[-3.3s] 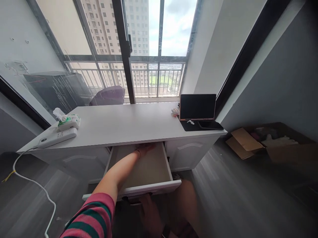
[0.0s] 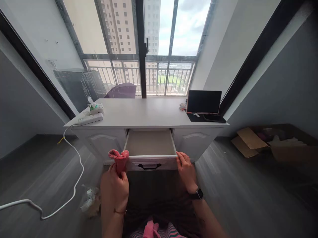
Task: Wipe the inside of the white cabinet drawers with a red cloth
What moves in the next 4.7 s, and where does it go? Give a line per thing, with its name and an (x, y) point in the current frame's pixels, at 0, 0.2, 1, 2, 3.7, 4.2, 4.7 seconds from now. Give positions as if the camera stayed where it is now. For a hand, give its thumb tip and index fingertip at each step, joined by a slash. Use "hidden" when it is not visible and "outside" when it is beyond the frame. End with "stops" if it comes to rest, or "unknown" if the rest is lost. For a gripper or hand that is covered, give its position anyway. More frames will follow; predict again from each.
red cloth: (120, 159) (131, 159) (167, 166) (137, 164) hidden (144, 174) (138, 180)
white drawer with black handle: (150, 151) (149, 150) (149, 149) (149, 149) (149, 143) (149, 137) (150, 136)
left hand: (122, 170)/(118, 161) (136, 167)/(128, 159) (169, 175)/(173, 172) (132, 170)/(139, 164) unknown
right hand: (177, 157)/(175, 152) (178, 157)/(174, 152) (185, 153)/(176, 153) (183, 154)/(176, 154) (162, 150)/(161, 148) (159, 137)/(160, 139) (160, 142)/(159, 138)

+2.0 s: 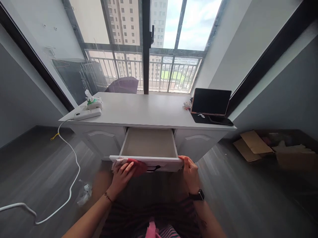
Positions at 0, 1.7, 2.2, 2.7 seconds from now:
red cloth: (135, 166) hidden (143, 176) (136, 182)
white drawer with black handle: (149, 150) (149, 144) (150, 137) (150, 135)
right hand: (186, 159)/(178, 158) (163, 153)/(162, 150) (161, 137)/(161, 139) (161, 142)/(160, 137)

